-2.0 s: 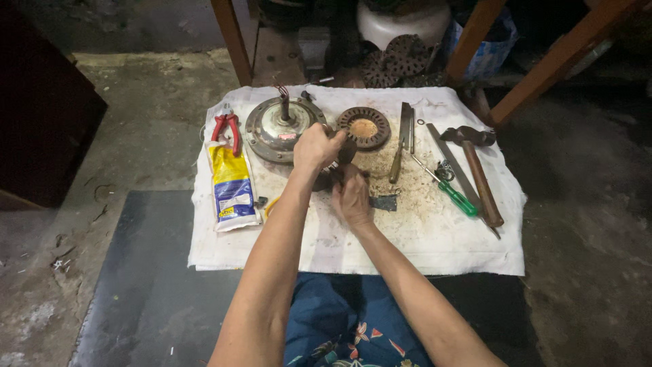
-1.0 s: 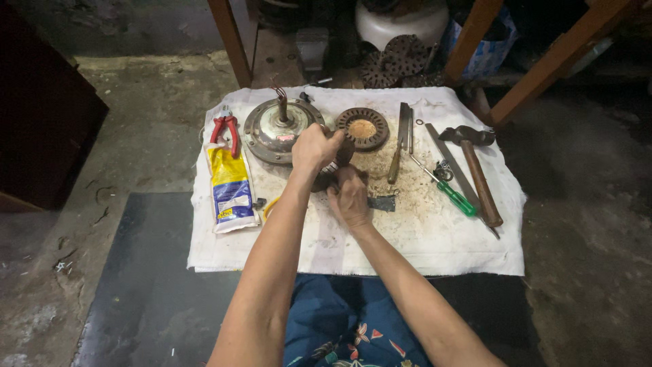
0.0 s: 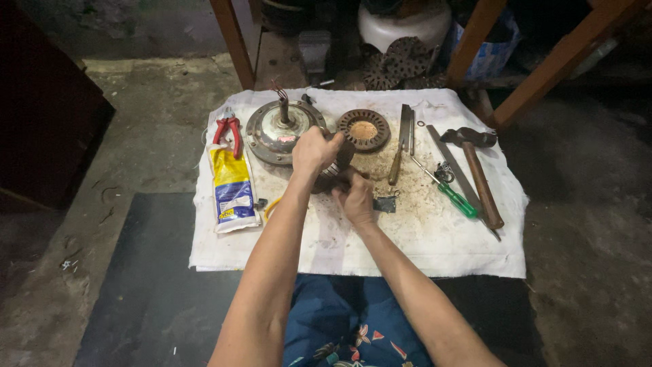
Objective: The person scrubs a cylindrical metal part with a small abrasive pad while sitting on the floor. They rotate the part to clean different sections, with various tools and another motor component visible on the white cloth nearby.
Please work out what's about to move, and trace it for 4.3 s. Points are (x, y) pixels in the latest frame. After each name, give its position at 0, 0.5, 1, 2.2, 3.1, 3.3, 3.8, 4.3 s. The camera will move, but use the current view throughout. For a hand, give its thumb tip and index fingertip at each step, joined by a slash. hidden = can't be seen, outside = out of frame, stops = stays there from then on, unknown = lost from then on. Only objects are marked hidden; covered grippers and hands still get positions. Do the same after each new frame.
small brown abrasive pad: (342, 181) (342, 182) (339, 181) (358, 177) (362, 168) (356, 168) (361, 172) (366, 174)
left hand: (341, 135)/(326, 136) (342, 135)/(321, 139) (343, 134)/(322, 140) (340, 133)/(323, 133) (354, 158)/(355, 144) (345, 186)/(357, 149) (353, 175)/(348, 159) (363, 161)/(356, 147)
right hand: (336, 189)/(339, 179) (338, 186)/(340, 178) (340, 180)/(338, 177) (358, 185)/(365, 167) (359, 176)/(369, 161) (361, 176)/(362, 161) (374, 170)/(367, 159) (350, 182)/(353, 166)

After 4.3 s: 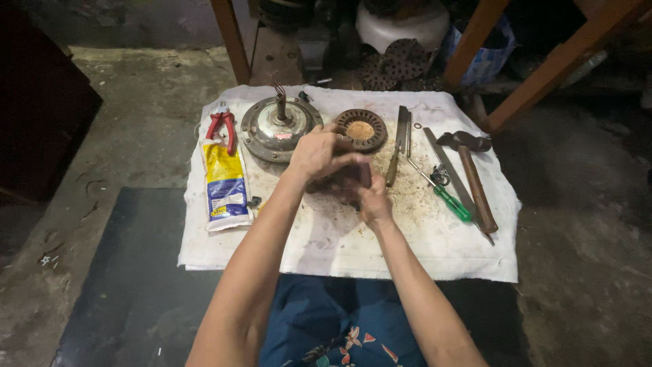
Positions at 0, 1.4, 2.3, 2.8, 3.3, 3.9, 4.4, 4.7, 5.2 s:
small brown abrasive pad: (363, 174) (338, 172) (339, 170) hidden hidden hidden hidden hidden hidden
left hand: (360, 161)/(353, 147) (350, 139)/(342, 135) stops
right hand: (346, 182)/(349, 166) (338, 173)/(336, 166) (333, 167)/(334, 160) (329, 173)/(333, 167) (328, 171)/(331, 165) (322, 172)/(325, 171) (328, 177)/(329, 176) (318, 177)/(321, 177) (329, 175)/(332, 174)

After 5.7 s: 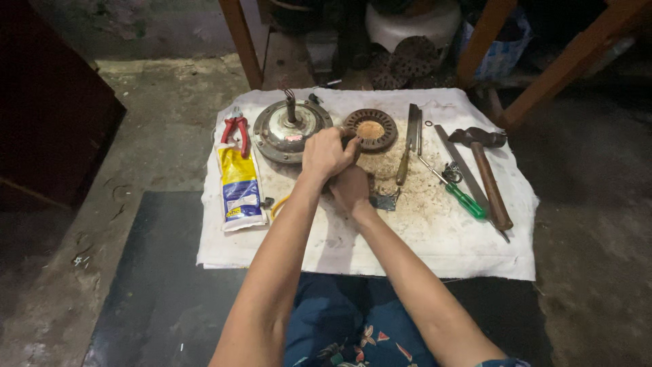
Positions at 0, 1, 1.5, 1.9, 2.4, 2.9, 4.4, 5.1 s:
right hand: (332, 177)/(335, 179) (352, 170)/(346, 165) (346, 178)/(353, 169) (359, 172)/(360, 158) (348, 184)/(349, 172) (342, 180)/(344, 165) (339, 176)/(343, 169) (346, 180)/(345, 173)

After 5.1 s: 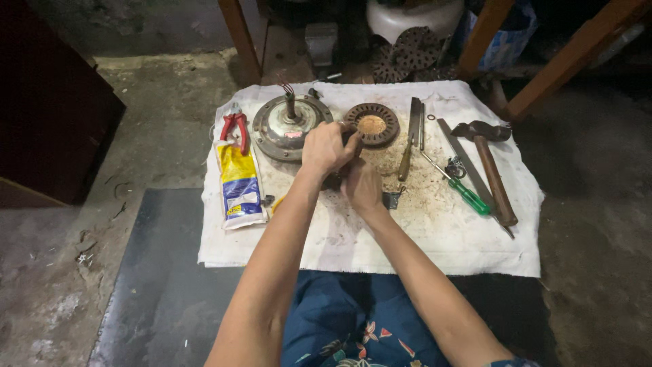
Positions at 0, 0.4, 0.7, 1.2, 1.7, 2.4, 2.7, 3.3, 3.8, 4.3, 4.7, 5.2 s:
right hand: (348, 176)/(346, 169) (356, 176)/(355, 166) (353, 172)/(366, 154) (352, 174)/(356, 165) (354, 174)/(352, 165) (341, 170)/(342, 155) (344, 167)/(346, 155) (348, 168)/(353, 161) (350, 170)/(351, 164) stops

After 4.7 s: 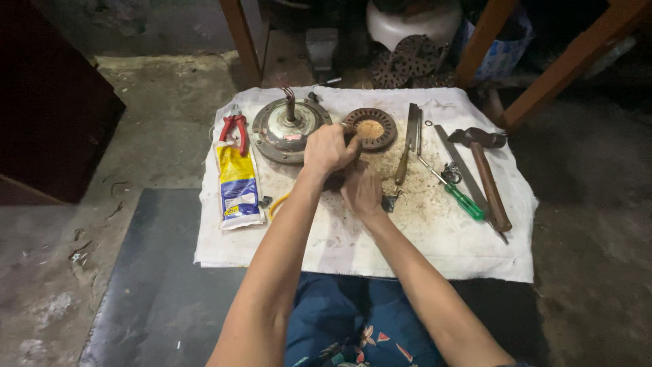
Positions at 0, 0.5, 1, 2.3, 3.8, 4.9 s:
left hand: (360, 138)/(350, 131) (361, 139)/(351, 132) (362, 138)/(353, 131) (348, 148)/(333, 145) (358, 141)/(340, 138) (358, 140)/(341, 134)

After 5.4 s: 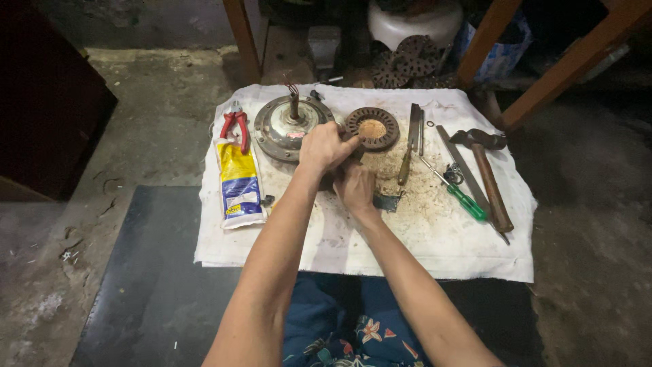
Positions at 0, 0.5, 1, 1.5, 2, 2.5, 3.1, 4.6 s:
small brown abrasive pad: (343, 171) (351, 168) (347, 172) (349, 172) hidden hidden (347, 175) (359, 174)
left hand: (361, 139)/(341, 135) (359, 140)/(340, 135) (362, 139)/(335, 138) (361, 137)/(335, 134) (362, 138)/(341, 136) (359, 139)/(341, 133) (362, 137)/(338, 137) (341, 137)/(337, 135)
right hand: (338, 174)/(339, 168) (349, 175)/(354, 163) (343, 174)/(342, 164) (346, 178)/(349, 164) (338, 175)/(338, 170) (337, 182)/(339, 177) (347, 183)/(350, 188) (362, 178)/(364, 170)

